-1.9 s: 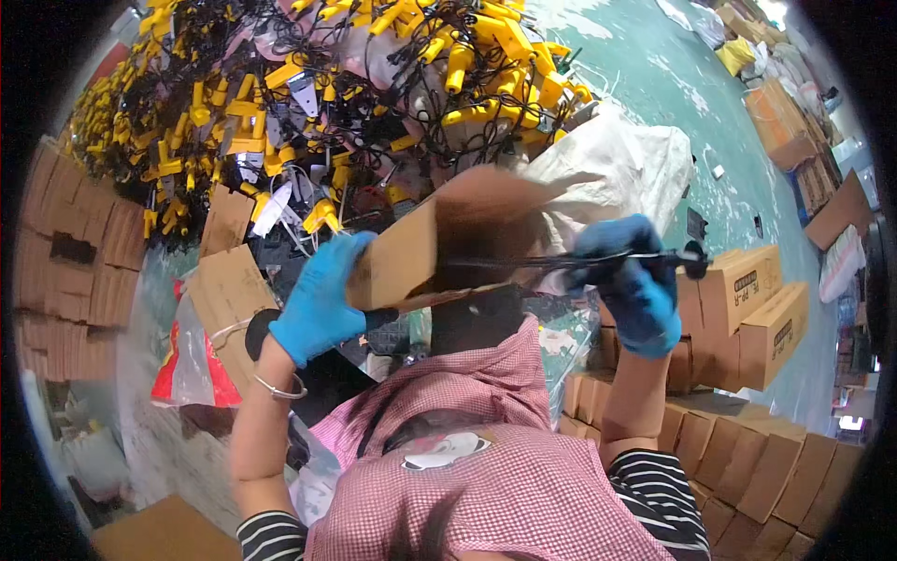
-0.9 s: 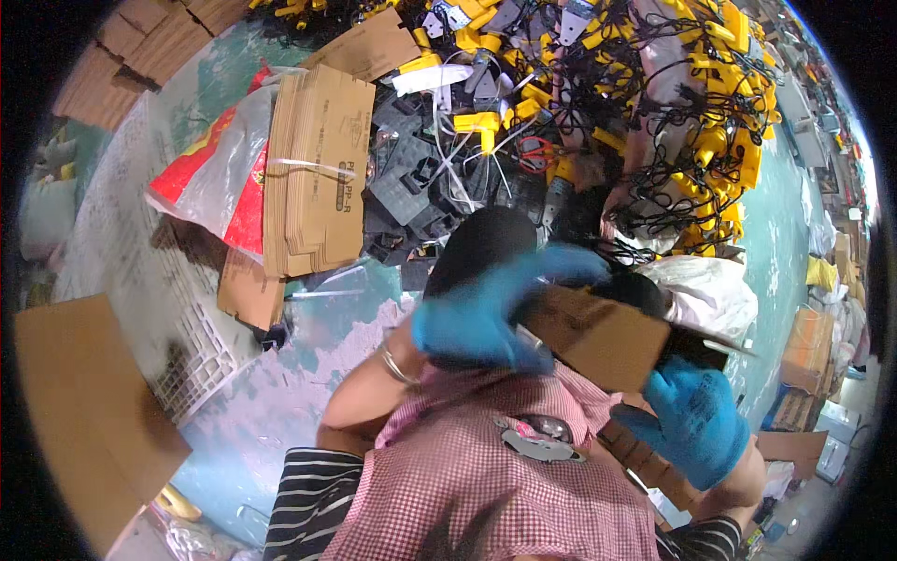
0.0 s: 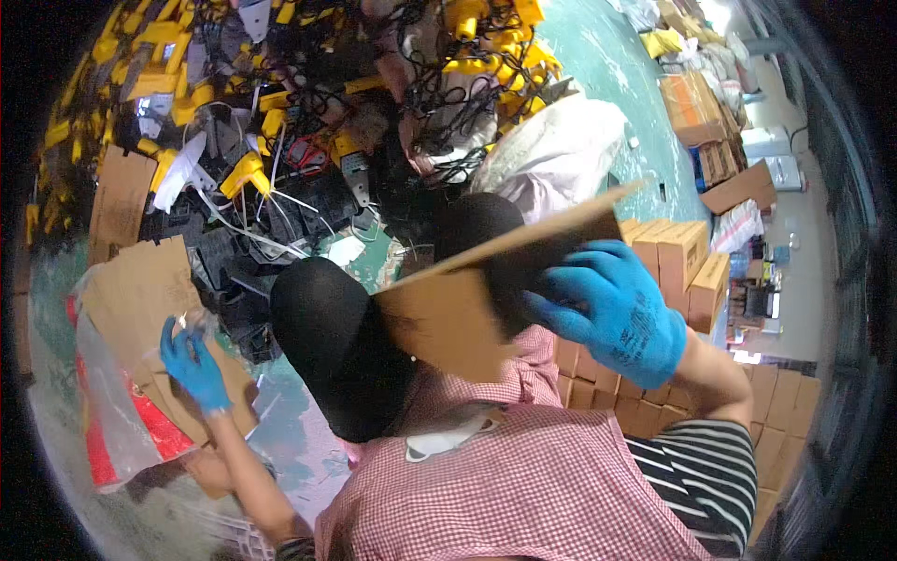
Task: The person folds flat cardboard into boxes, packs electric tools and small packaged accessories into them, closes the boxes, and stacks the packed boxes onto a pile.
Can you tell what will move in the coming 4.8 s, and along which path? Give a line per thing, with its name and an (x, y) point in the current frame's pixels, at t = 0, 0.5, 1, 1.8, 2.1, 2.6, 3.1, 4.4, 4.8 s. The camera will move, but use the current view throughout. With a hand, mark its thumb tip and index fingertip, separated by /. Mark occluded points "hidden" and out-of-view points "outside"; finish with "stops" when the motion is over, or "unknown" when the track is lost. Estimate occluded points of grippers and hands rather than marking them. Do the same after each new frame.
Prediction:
brown cardboard tool box: (484, 295) (517, 280) (496, 291) (515, 306) (507, 305) (524, 370) (493, 337) (514, 338) (527, 344)
small clear accessory packet: (193, 323) (602, 385) (503, 306) hidden hidden hidden hidden hidden hidden
left hand: (187, 333)/(180, 326) (534, 522)/(540, 526) (434, 321)/(381, 248) (485, 332)/(475, 247) (457, 330)/(437, 252) (464, 409)/(465, 369) (446, 378)/(460, 355) (483, 338)/(507, 310) (488, 347)/(511, 315)
right hand: (559, 321)/(532, 301) (600, 346)/(611, 336) (559, 279)/(578, 216) (532, 353)/(510, 323) (602, 357)/(609, 289) (576, 365)/(565, 332) (520, 341)/(506, 316) (505, 382)/(501, 361) (516, 413)/(517, 384)

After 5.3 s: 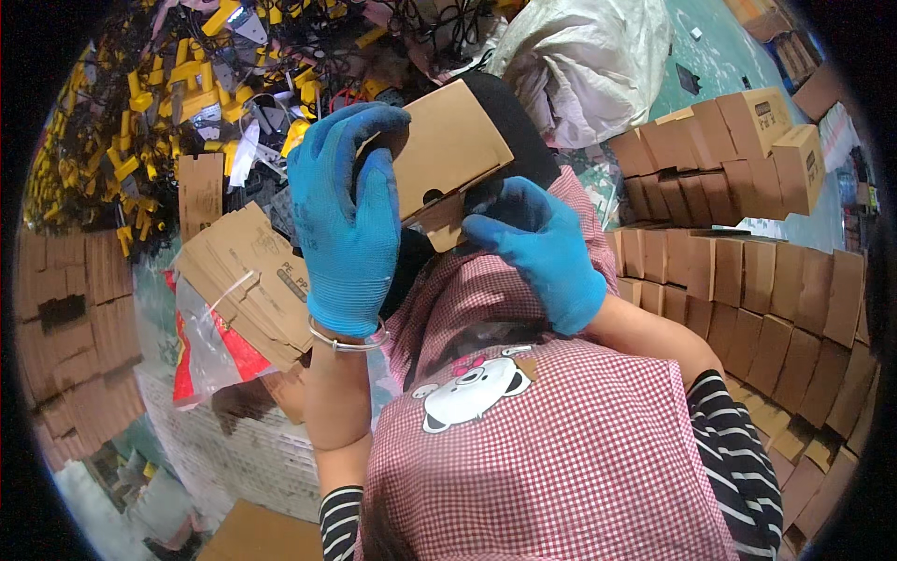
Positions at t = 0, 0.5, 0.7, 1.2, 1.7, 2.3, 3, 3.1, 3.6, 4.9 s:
brown cardboard tool box: (442, 154) (457, 159) (459, 159) (450, 150) (434, 155) (642, 22) (771, 118) (787, 123) (780, 115) (780, 115)
right hand: (469, 228)/(466, 204) (457, 217)/(453, 229) (446, 222)/(437, 245) (429, 206)/(432, 264) (488, 229)/(450, 238) (648, 69)/outside (752, 117)/(759, 98) (742, 117)/(751, 88) (657, 97)/(652, 57) (675, 123)/(682, 116)

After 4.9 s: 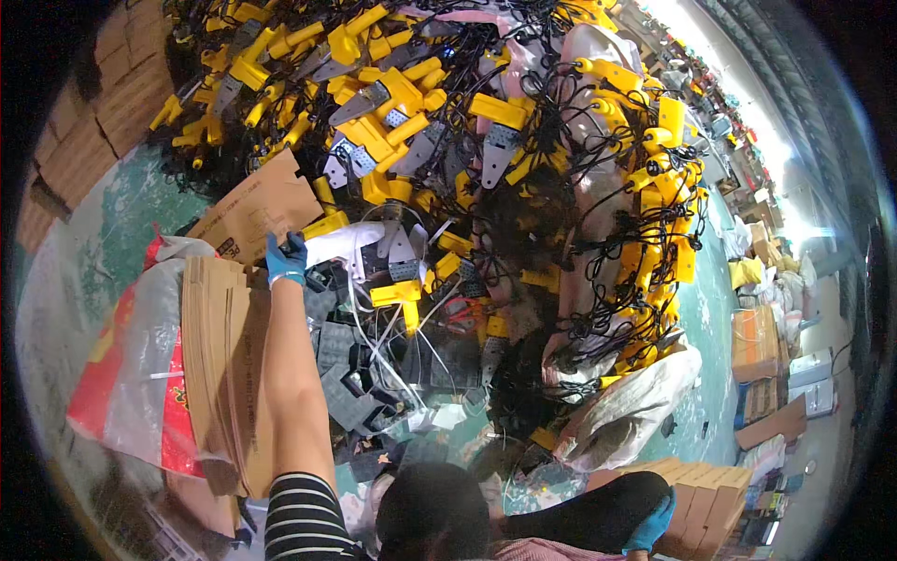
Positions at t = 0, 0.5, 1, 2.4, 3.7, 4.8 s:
brown cardboard tool box: (259, 210) (262, 212) (356, 201) outside outside (600, 558)
left hand: (271, 231)/(281, 227) (271, 234)/(289, 234) (320, 265)/(334, 258) outside/(504, 549) outside/(482, 526) (509, 558)/(497, 508)
right hand: (666, 496)/(670, 488) (670, 490)/(676, 481) (666, 491)/(685, 478) (614, 543)/(621, 476) (589, 560)/(586, 512) (605, 535)/(608, 499)

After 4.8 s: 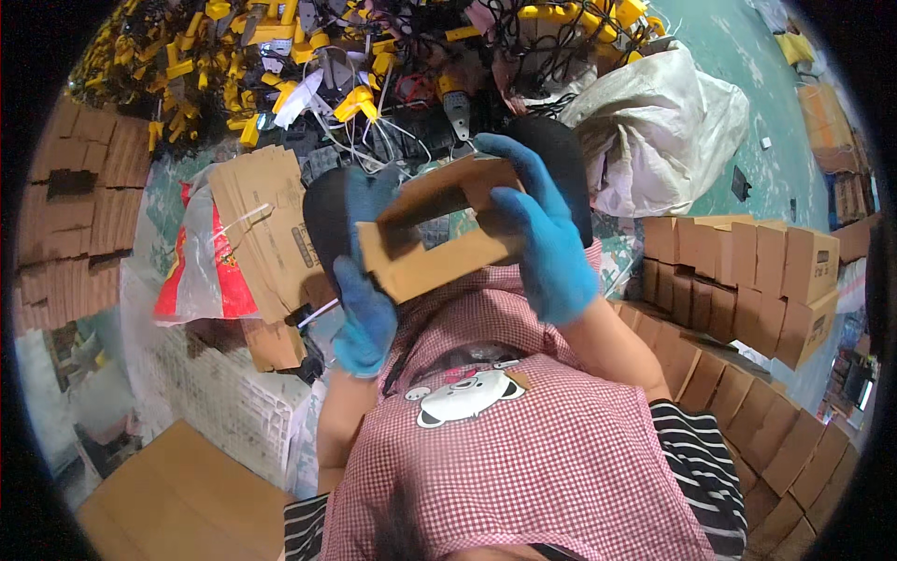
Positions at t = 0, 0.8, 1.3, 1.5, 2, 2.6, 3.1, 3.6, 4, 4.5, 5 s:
brown cardboard tool box: (442, 231) (449, 275) (259, 252) (285, 317) (387, 306) (356, 283) (318, 246) (347, 225) (338, 243) (361, 204) (377, 212)
gray metal tool stand: hidden hidden hidden hidden hidden (508, 153) (432, 132) hidden hidden hidden hidden
yellow corded pipe welding tool: hidden hidden hidden hidden hidden hidden hidden outside outside (689, 94) hidden
left hand: (389, 262)/(361, 203) (450, 333)/(430, 252) (110, 330)/(119, 284) (95, 379)/(105, 331) (295, 354)/(241, 313) (388, 373)/(301, 314) (343, 305)/(300, 231) (376, 288)/(323, 209) (385, 293)/(321, 206) (380, 260)/(335, 173) (398, 264)/(355, 179)
right hand: (484, 211)/(465, 157) (479, 257)/(477, 204) (514, 237)/(472, 202) (446, 309)/(408, 288) (518, 193)/(513, 186) (492, 170)/(500, 168) (493, 158)/(477, 148) (500, 49)/(489, 32) outside/(543, 0) (781, 179)/(790, 157) (795, 67)/(779, 35)

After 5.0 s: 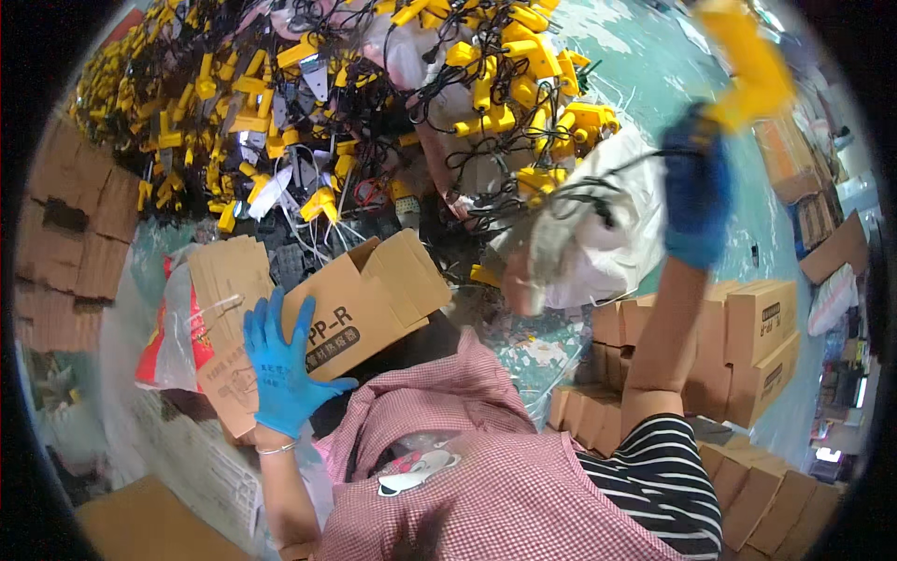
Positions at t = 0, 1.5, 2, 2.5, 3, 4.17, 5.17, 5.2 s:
brown cardboard tool box: (329, 325) (332, 332) (358, 350) (379, 337) (394, 303) (339, 260) (401, 334) (400, 333)
yellow corded pipe welding tool: (750, 77) (659, 175) (474, 319) (472, 291) (586, 293) hidden hidden hidden
left hand: (346, 368)/(312, 298) (384, 393)/(358, 327) (379, 396)/(373, 330) (369, 338)/(340, 281) (365, 353)/(361, 261) (391, 325)/(376, 312) (212, 377)/(212, 374) (211, 390)/(211, 390)
right hand: (724, 152)/(709, 120) (706, 234)/(708, 216) (547, 264)/(530, 261) (530, 290)/(533, 275) (636, 281)/(631, 247) (423, 357)/(379, 301) (430, 379)/(422, 342) (428, 377)/(420, 340)

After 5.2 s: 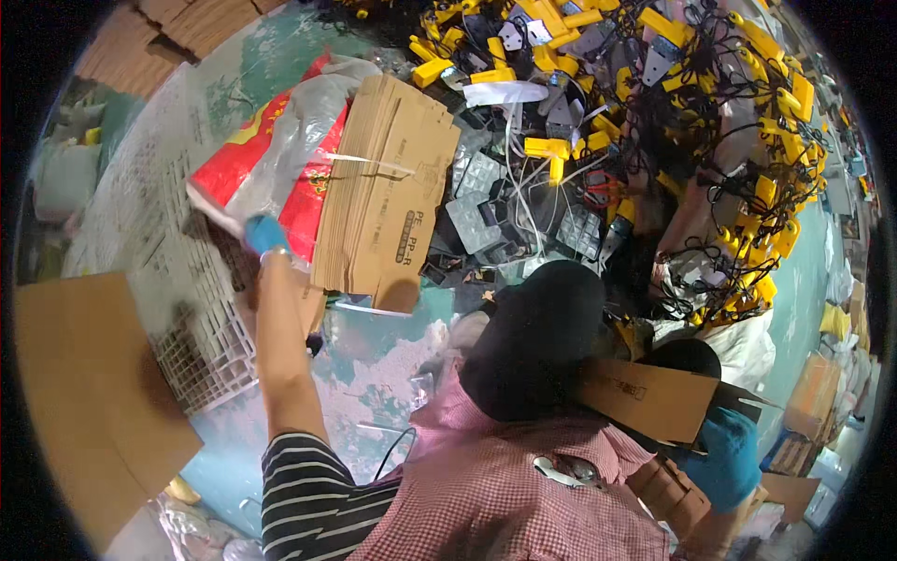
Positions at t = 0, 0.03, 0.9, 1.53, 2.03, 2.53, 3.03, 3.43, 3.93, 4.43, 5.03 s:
brown cardboard tool box: (659, 400) (661, 400) (660, 393) (661, 384) (709, 397) (670, 395) (671, 404) (668, 424) (653, 401) (663, 407) (645, 449)
red and gray plastic sack: (273, 161) (279, 161) (292, 161) (325, 166) stops
small clear accessory packet: hidden hidden hidden (388, 320) (733, 422) (670, 405) hidden hidden hidden hidden hidden
left hand: (279, 217)/(279, 214) (266, 230)/(265, 229) (313, 191)/(310, 193) (367, 321)/(369, 315) (684, 440)/(740, 431) (653, 397)/(664, 332) (655, 397)/(666, 362) (619, 441)/(663, 404) (615, 399)/(652, 374) (595, 422)/(632, 422) (675, 428)/(676, 410)
right hand: (665, 452)/(681, 424) (667, 451)/(683, 424) (683, 437)/(701, 404) (659, 425)/(676, 393) (675, 467)/(704, 450) (701, 405)/(725, 357) (648, 446)/(667, 440) (672, 447)/(709, 414) (662, 414)/(694, 378) (639, 447)/(648, 450) (613, 475)/(617, 459)

